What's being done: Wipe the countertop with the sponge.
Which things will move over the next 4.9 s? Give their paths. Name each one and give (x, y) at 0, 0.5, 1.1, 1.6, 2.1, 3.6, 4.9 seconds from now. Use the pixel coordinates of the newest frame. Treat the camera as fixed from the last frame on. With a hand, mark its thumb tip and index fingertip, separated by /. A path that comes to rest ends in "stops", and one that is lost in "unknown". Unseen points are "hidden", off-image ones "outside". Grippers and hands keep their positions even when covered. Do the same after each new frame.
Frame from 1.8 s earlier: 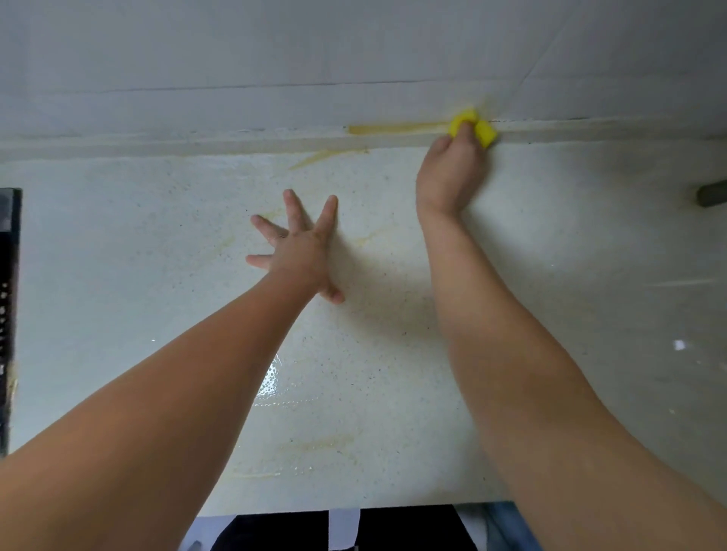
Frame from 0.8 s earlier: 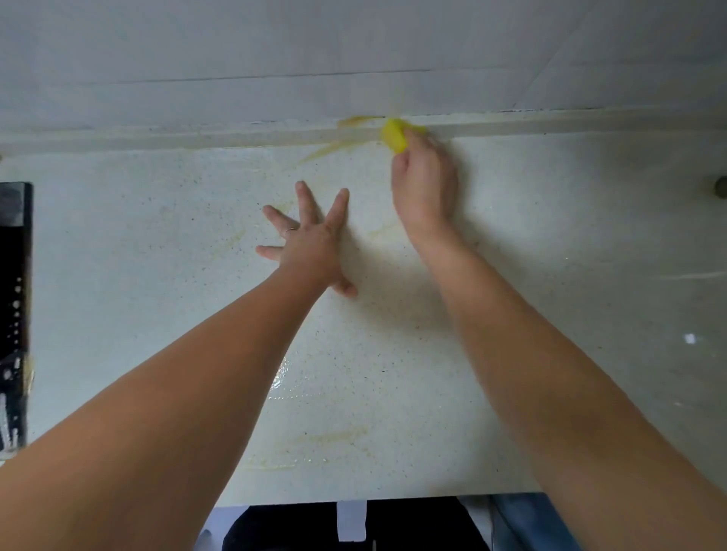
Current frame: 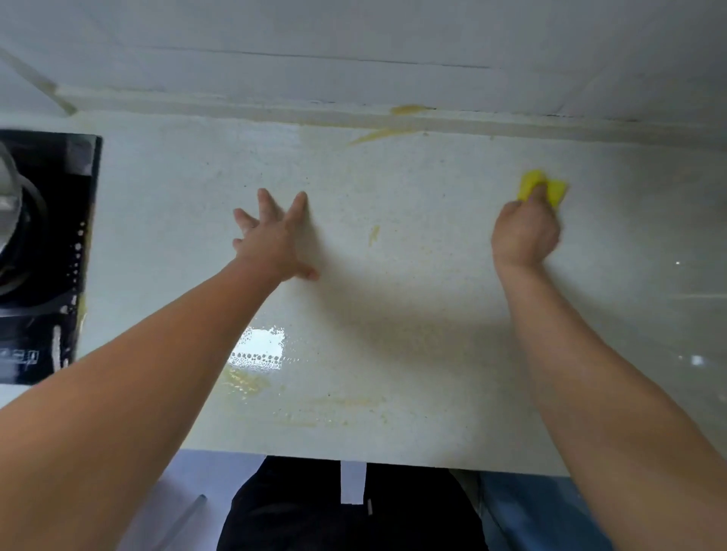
yellow sponge: (542, 190) (486, 131) (434, 121) (349, 134) (341, 139) (448, 147) (516, 222)
left hand: (317, 282)/(305, 200) (317, 237)/(297, 197) (306, 233)/(290, 197) (302, 233)/(289, 197) (302, 232)/(290, 196) (296, 229)/(287, 193) (269, 319)/(269, 239)
right hand: (529, 203)/(546, 187) (473, 155)/(500, 141) (437, 146)/(457, 117) (356, 154)/(358, 135) (335, 162)/(340, 140) (440, 167)/(449, 156) (511, 230)/(529, 223)

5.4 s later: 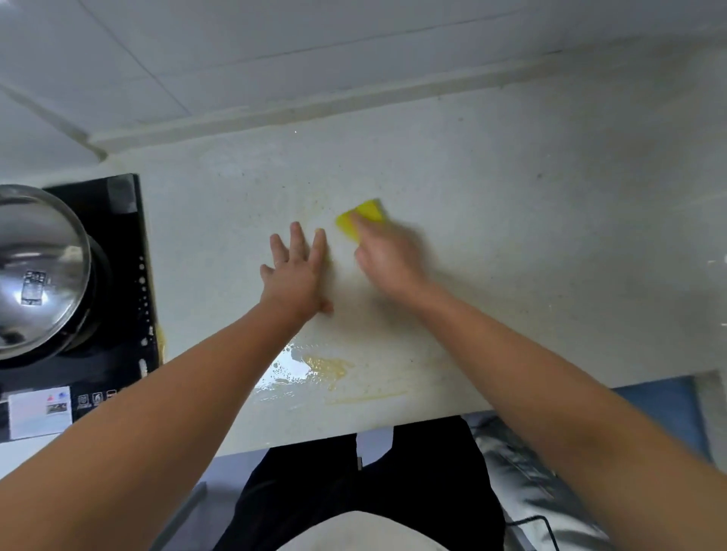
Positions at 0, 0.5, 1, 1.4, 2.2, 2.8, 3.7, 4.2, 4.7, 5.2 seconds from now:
yellow sponge: (361, 219) (407, 263) (574, 290) (406, 323) (453, 335) (366, 366) (427, 365) (293, 398) (263, 403) (343, 378)
left hand: (330, 307)/(317, 230) (327, 305)/(319, 229) (303, 330)/(317, 282) (317, 343)/(321, 282) (298, 350)/(316, 306) (287, 421)/(290, 367) (254, 454)/(259, 390) (251, 456)/(252, 402) (245, 449)/(255, 395) (225, 450)/(230, 397)
right hand: (367, 246)/(357, 216) (399, 290)/(400, 256) (568, 310)/(579, 283) (405, 349)/(399, 317) (448, 363)/(451, 326) (362, 391)/(361, 353) (424, 389)/(425, 356) (292, 423)/(289, 394) (243, 422)/(255, 412) (331, 405)/(347, 364)

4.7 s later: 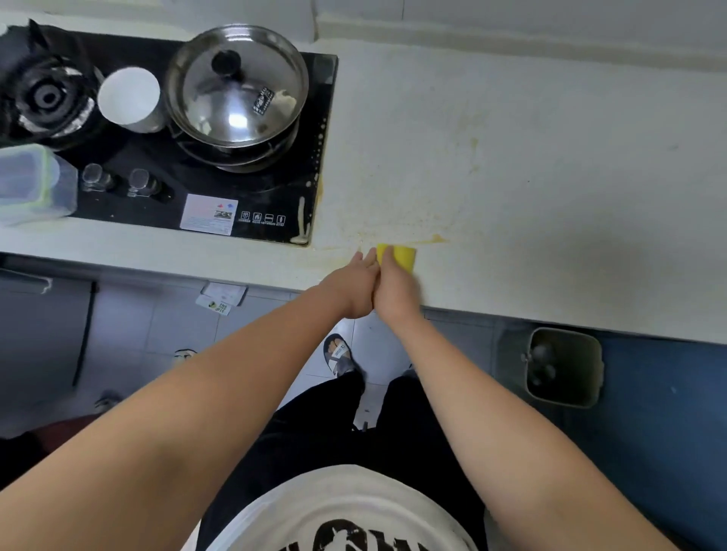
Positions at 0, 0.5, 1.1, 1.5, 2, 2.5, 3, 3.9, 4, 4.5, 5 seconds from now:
yellow sponge: (395, 258) (466, 260) (524, 267) (447, 232) (413, 233) (439, 210) (578, 171) (503, 152) (435, 173) (575, 117) (491, 142)
left hand: (362, 296)/(378, 259) (343, 294)/(355, 256) (338, 290)/(359, 248) (341, 278)/(368, 236) (347, 274)/(374, 219) (356, 264)/(378, 210) (359, 259)/(380, 198) (358, 252)/(381, 182) (361, 252)/(384, 180) (351, 226)/(386, 161) (354, 225)/(388, 151)
right hand: (378, 265)/(380, 268) (450, 278)/(470, 251) (507, 282)/(523, 268) (443, 258)/(447, 227) (412, 258)/(407, 231) (433, 231)/(440, 201) (562, 192)/(570, 184) (489, 175)/(494, 155) (433, 197)/(430, 169) (551, 130)/(558, 126) (489, 171)/(488, 143)

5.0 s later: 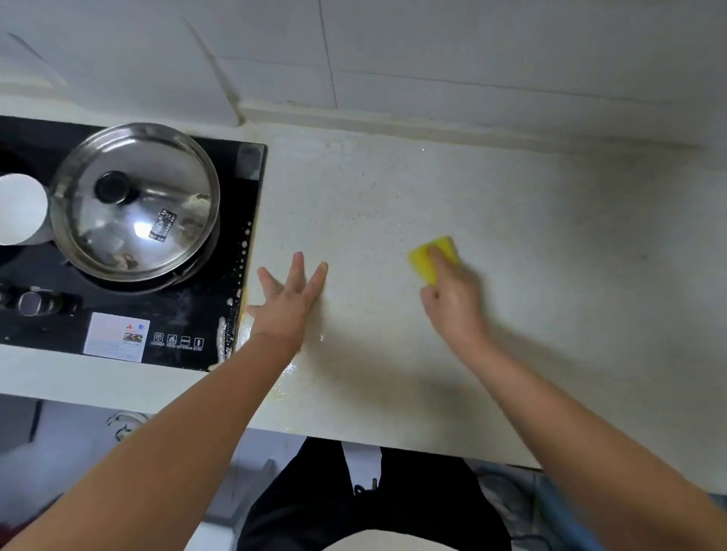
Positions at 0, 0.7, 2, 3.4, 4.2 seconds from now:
yellow sponge: (435, 258) (518, 173) (432, 143) (294, 135) (241, 138)
left hand: (284, 346)/(321, 263) (289, 350)/(320, 259) (288, 351)/(322, 256) (281, 335)/(317, 251) (281, 331)/(316, 251)
right hand: (432, 292)/(433, 257) (492, 204)/(516, 178) (424, 165)/(426, 158) (315, 147)/(308, 146) (252, 139)/(255, 136)

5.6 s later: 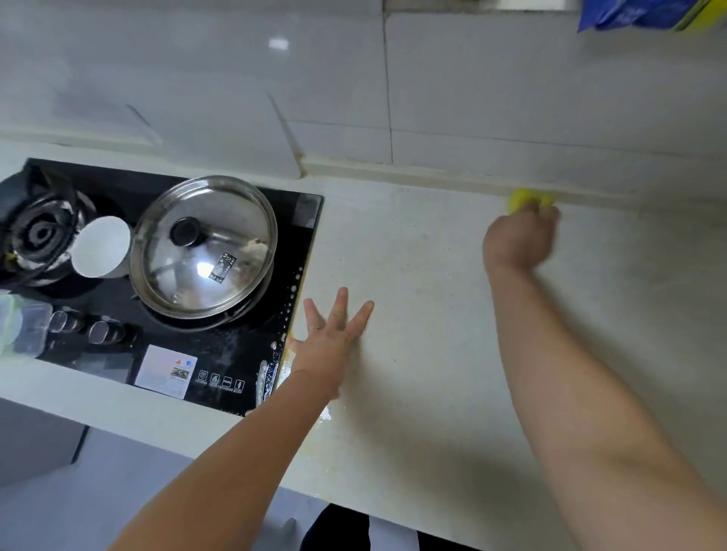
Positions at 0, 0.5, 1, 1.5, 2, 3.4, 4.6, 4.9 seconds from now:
yellow sponge: (529, 202) (474, 238) (471, 199) (295, 335) (337, 241) (291, 443) (352, 263) (282, 388)
left hand: (328, 395)/(366, 301) (327, 395)/(367, 301) (327, 390)/(366, 302) (310, 414)/(327, 381) (292, 454)/(304, 448) (238, 484)/(233, 460) (235, 484)/(238, 459) (233, 485)/(239, 464)
right hand: (516, 224)/(522, 218) (490, 234)/(487, 229) (461, 227)/(464, 216) (325, 369)/(303, 350) (345, 266)/(348, 228) (306, 460)/(292, 441) (357, 286)/(359, 265) (289, 416)/(283, 389)

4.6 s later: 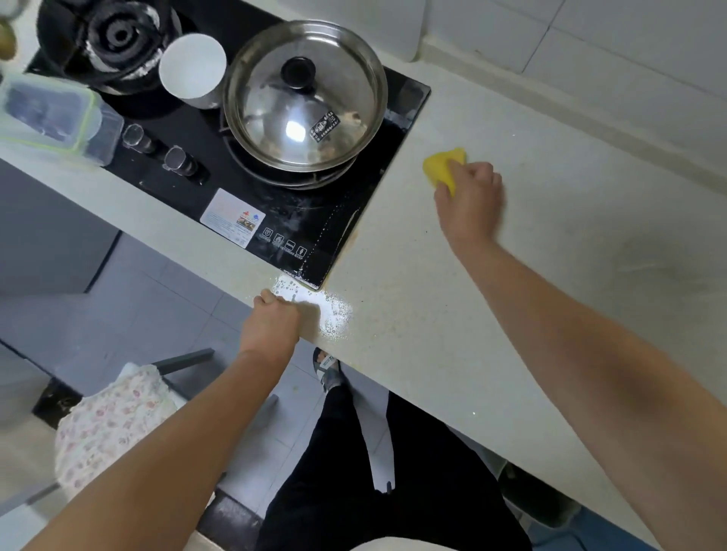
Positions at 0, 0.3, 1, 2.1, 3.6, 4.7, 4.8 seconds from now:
yellow sponge: (445, 168) (343, 267) (281, 302) (271, 307) (584, 382) (330, 292) (307, 342)
left hand: (276, 337)/(280, 319) (274, 337)/(281, 323) (257, 348)/(266, 332) (219, 341)/(223, 308) (253, 341)/(282, 305) (246, 338)/(290, 297) (244, 337)/(290, 296)
right hand: (442, 193)/(449, 173) (343, 293)/(343, 268) (290, 322)/(286, 297) (291, 325)/(279, 306) (567, 395)/(580, 390) (338, 325)/(329, 296) (324, 369)/(307, 346)

